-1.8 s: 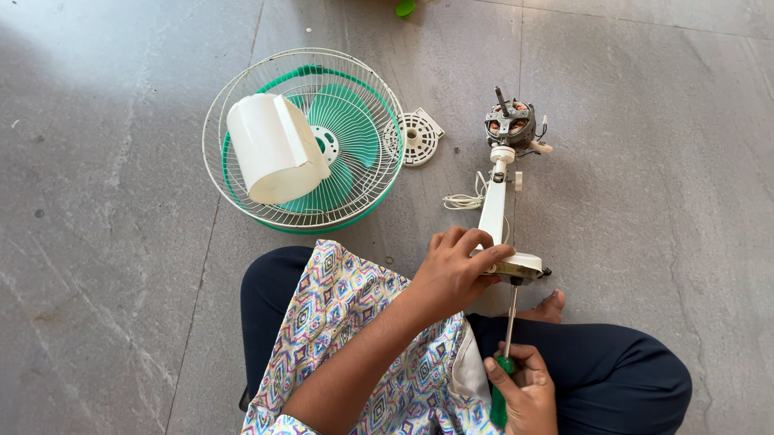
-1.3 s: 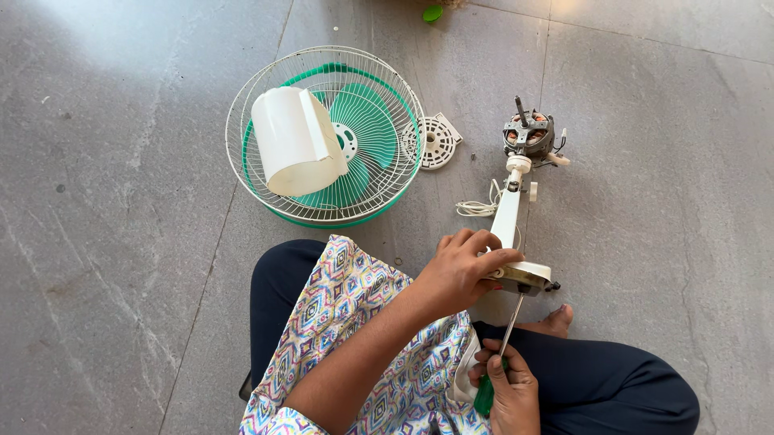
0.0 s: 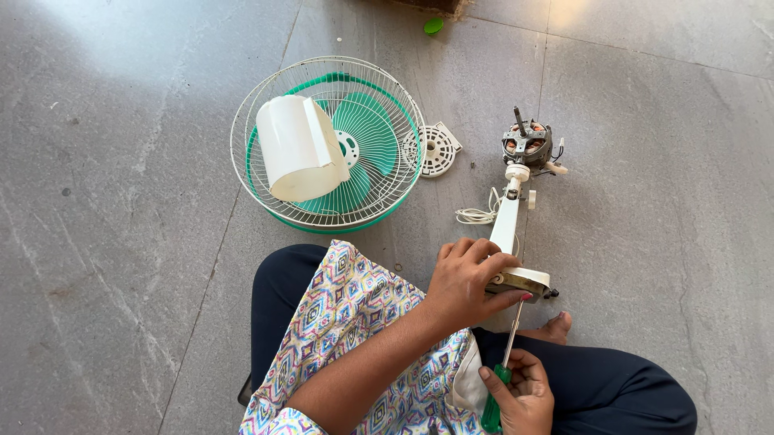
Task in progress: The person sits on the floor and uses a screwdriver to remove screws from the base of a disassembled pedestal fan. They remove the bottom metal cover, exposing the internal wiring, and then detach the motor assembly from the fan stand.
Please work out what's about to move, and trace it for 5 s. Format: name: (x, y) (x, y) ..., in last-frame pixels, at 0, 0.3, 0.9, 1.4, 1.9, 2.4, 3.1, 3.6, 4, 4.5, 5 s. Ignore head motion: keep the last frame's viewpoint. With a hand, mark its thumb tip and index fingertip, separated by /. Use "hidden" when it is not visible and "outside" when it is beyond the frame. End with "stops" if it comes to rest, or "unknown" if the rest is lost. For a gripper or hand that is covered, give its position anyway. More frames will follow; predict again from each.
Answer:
green-handled screwdriver: (503, 369) (505, 367) (499, 368) (500, 367) (495, 367) (505, 364) (452, 316) (461, 315) (461, 313) (463, 318) (486, 323)
white fan stand with motor: (507, 217) (506, 217) (508, 215) (509, 215) (508, 215) (519, 218) (508, 204) (517, 205) (520, 203) (520, 202) (528, 204)
metal base cover: (515, 284) (513, 283) (510, 282) (513, 285) (511, 284) (517, 282) (487, 256) (494, 256) (496, 256) (498, 257) (503, 261)
black rubber foot with screw: hidden hidden hidden hidden hidden hidden (460, 239) (467, 243) (465, 245) (460, 247) (454, 259)
left hand: (524, 299)/(515, 266) (526, 298)/(511, 265) (522, 295)/(509, 263) (523, 302)/(512, 263) (523, 303)/(510, 262) (511, 292)/(504, 256) (451, 232)/(449, 213) (461, 241)/(457, 223) (458, 243)/(455, 225) (450, 246)/(448, 225) (451, 251)/(450, 233)
right hand: (483, 369)/(503, 353) (489, 364)/(496, 350) (511, 371)/(492, 338) (493, 365)/(493, 346) (498, 376)/(484, 356) (498, 369)/(496, 351) (445, 324)/(446, 314) (446, 319)/(442, 312) (461, 315)/(447, 306) (448, 323)/(456, 314) (475, 331)/(481, 319)

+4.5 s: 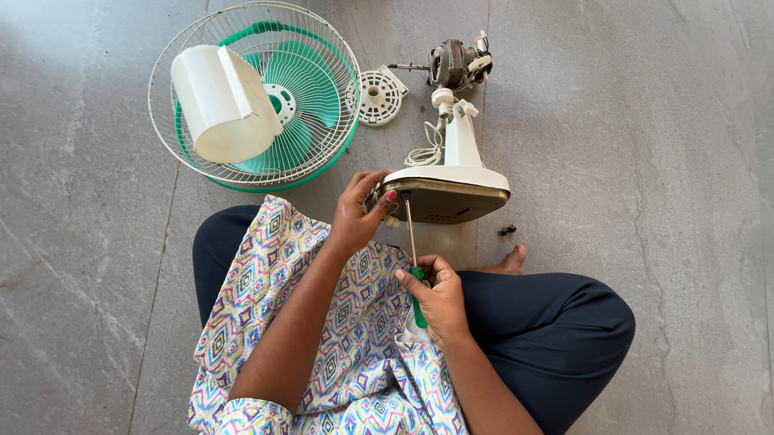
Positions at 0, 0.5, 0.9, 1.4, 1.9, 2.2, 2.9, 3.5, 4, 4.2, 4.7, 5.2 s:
green-handled screwdriver: (415, 267) (435, 269) (490, 188) (481, 183) (478, 184) (476, 183) (476, 187) (474, 185) (475, 188) (475, 188) (477, 193) (535, 180)
metal base cover: (444, 202) (449, 205) (433, 210) (428, 207) (428, 207) (425, 207) (424, 208) stops
black rubber foot with screw: (405, 196) (400, 209) (392, 215) hidden hidden hidden (384, 210) (384, 209) (384, 209) (395, 216) (419, 234) (441, 250)
left hand: (394, 196)/(391, 175) (395, 201)/(393, 183) (386, 209)/(380, 187) (396, 216)/(367, 201) (390, 210)/(376, 209) (390, 209)/(376, 212) (395, 209)/(389, 218) (387, 209)/(393, 219) (374, 210)/(394, 215) (378, 207)/(394, 216) (407, 237)/(415, 229) (450, 253)/(443, 253)
right hand: (399, 274)/(408, 264) (424, 278)/(431, 266) (467, 212)/(487, 178) (455, 206)/(472, 171) (453, 207)/(468, 170) (453, 206)/(467, 169) (453, 207)/(467, 170) (454, 206)/(470, 170) (454, 207)/(470, 170) (454, 206)/(470, 170) (459, 208)/(476, 170) (509, 193)/(534, 163)

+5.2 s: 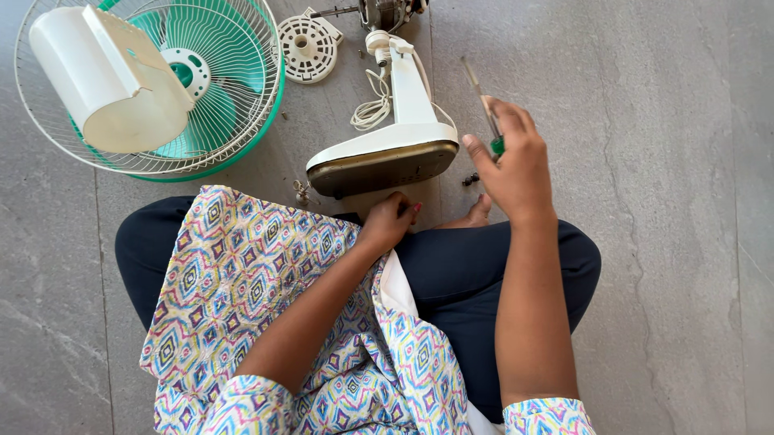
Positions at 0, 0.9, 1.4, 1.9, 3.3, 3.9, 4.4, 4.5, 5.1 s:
green-handled screwdriver: (490, 121) (475, 143) (451, 146) (450, 140) (354, 234) (356, 234) (351, 238) (350, 236) (364, 227)
white fan stand with motor: (411, 93) (415, 90) (418, 93) (405, 88) (397, 83) stops
metal base cover: (383, 170) (386, 167) (389, 169) (383, 156) (390, 151) (394, 153) stops
black rubber foot with screw: (405, 208) hidden hidden (436, 168) stops
left hand: (417, 208)/(410, 208) (368, 217)/(348, 210) (345, 192)/(323, 180) (328, 158)/(315, 142) (328, 152)/(328, 127) (331, 155)/(330, 131) (331, 155)/(329, 131) (331, 155)/(329, 130) (336, 156)/(336, 132)
right hand: (463, 140)/(487, 101) (452, 158)/(466, 123) (431, 159)/(452, 118) (428, 149)/(450, 119) (349, 243)/(355, 225) (350, 241)/(350, 237) (340, 247)/(345, 238) (342, 247)/(351, 235) (357, 240)/(366, 220)

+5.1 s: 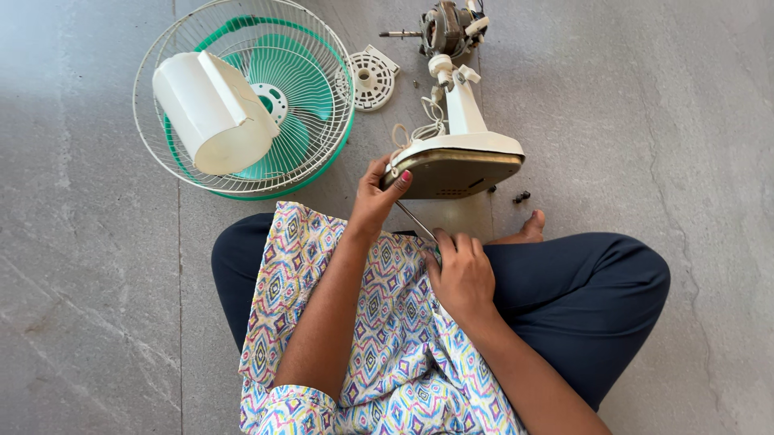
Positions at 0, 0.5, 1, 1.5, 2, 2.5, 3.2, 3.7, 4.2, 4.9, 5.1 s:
green-handled screwdriver: (435, 242) (435, 244) (437, 239) (434, 244) (432, 240) (438, 242) (433, 240) (420, 260) (414, 262) (426, 258) (425, 257)
right hand: (429, 254)/(436, 235) (432, 254)/(435, 239) (430, 248)/(438, 229) (430, 253)/(435, 233) (430, 240)/(431, 227) (429, 244)/(437, 227) (430, 241)/(435, 235) (419, 250)/(410, 253) (402, 267)/(407, 253) (418, 250)/(415, 243) (421, 259)/(415, 245)

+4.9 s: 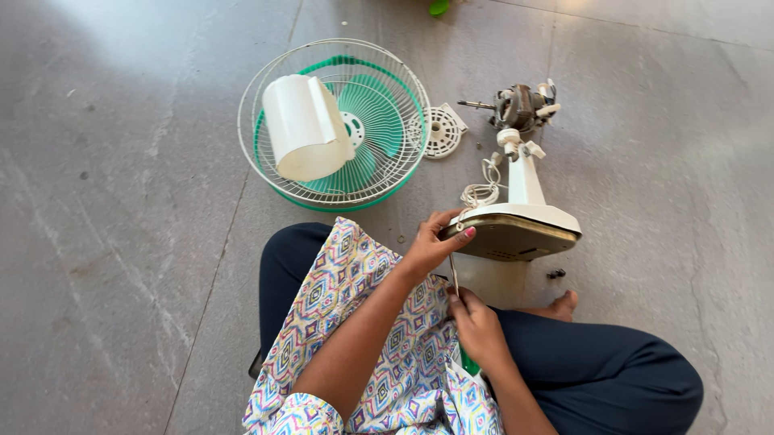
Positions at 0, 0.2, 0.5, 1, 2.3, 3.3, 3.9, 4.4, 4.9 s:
green-handled screwdriver: (460, 308) (457, 308) (457, 310) (453, 311) (458, 309) (478, 306) (528, 300) (557, 232) (543, 234)
metal base cover: (510, 238) (513, 236) (513, 235) (512, 236) (509, 238) (501, 244) (491, 243) (476, 246) (469, 243)
left hand: (472, 233)/(470, 214) (472, 233)/(469, 212) (473, 232)/(468, 212) (472, 231)/(466, 212) (469, 232)/(458, 214) (463, 235)/(454, 216) (449, 233)/(427, 227) (435, 239)/(431, 237) (436, 254)/(423, 249)
right hand: (454, 298)/(451, 291) (454, 308)/(450, 293) (444, 313)/(453, 293) (442, 309)/(454, 287) (449, 337)/(472, 331) (477, 320)/(487, 309) (531, 316)/(535, 299) (537, 249)/(565, 218) (526, 246)/(552, 216)

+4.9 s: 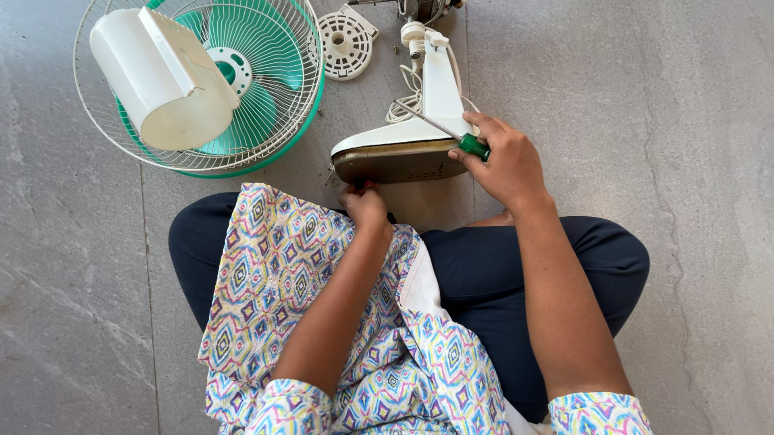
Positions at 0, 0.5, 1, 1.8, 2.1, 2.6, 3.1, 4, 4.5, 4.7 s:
green-handled screwdriver: (461, 140) (464, 143) (492, 139) (550, 142) (528, 150) (517, 160) (514, 168) (520, 162) stops
metal base cover: (402, 163) (401, 164) (400, 165) (389, 171) (389, 171) (389, 171) (398, 169) (416, 196) (451, 202) (455, 203)
black rubber foot with screw: (360, 187) hidden hidden (471, 188) (474, 190) (483, 190) (483, 190) hidden hidden hidden
left hand: (371, 184)/(357, 182) (358, 184)/(371, 184) (354, 186)/(362, 190) (475, 194)/(468, 190) (469, 194)/(467, 188) (423, 226)/(424, 210) (362, 193)/(324, 160) (379, 216)/(372, 203) (407, 236)/(399, 225) (407, 239)/(399, 227)
right hand: (446, 158)/(467, 116) (452, 157)/(471, 117) (476, 153)/(495, 124) (544, 154)/(549, 156) (526, 160)/(532, 156) (527, 174)/(527, 160) (512, 165)/(514, 148) (479, 206)/(472, 195) (519, 215)/(511, 199) (521, 220)/(517, 204)

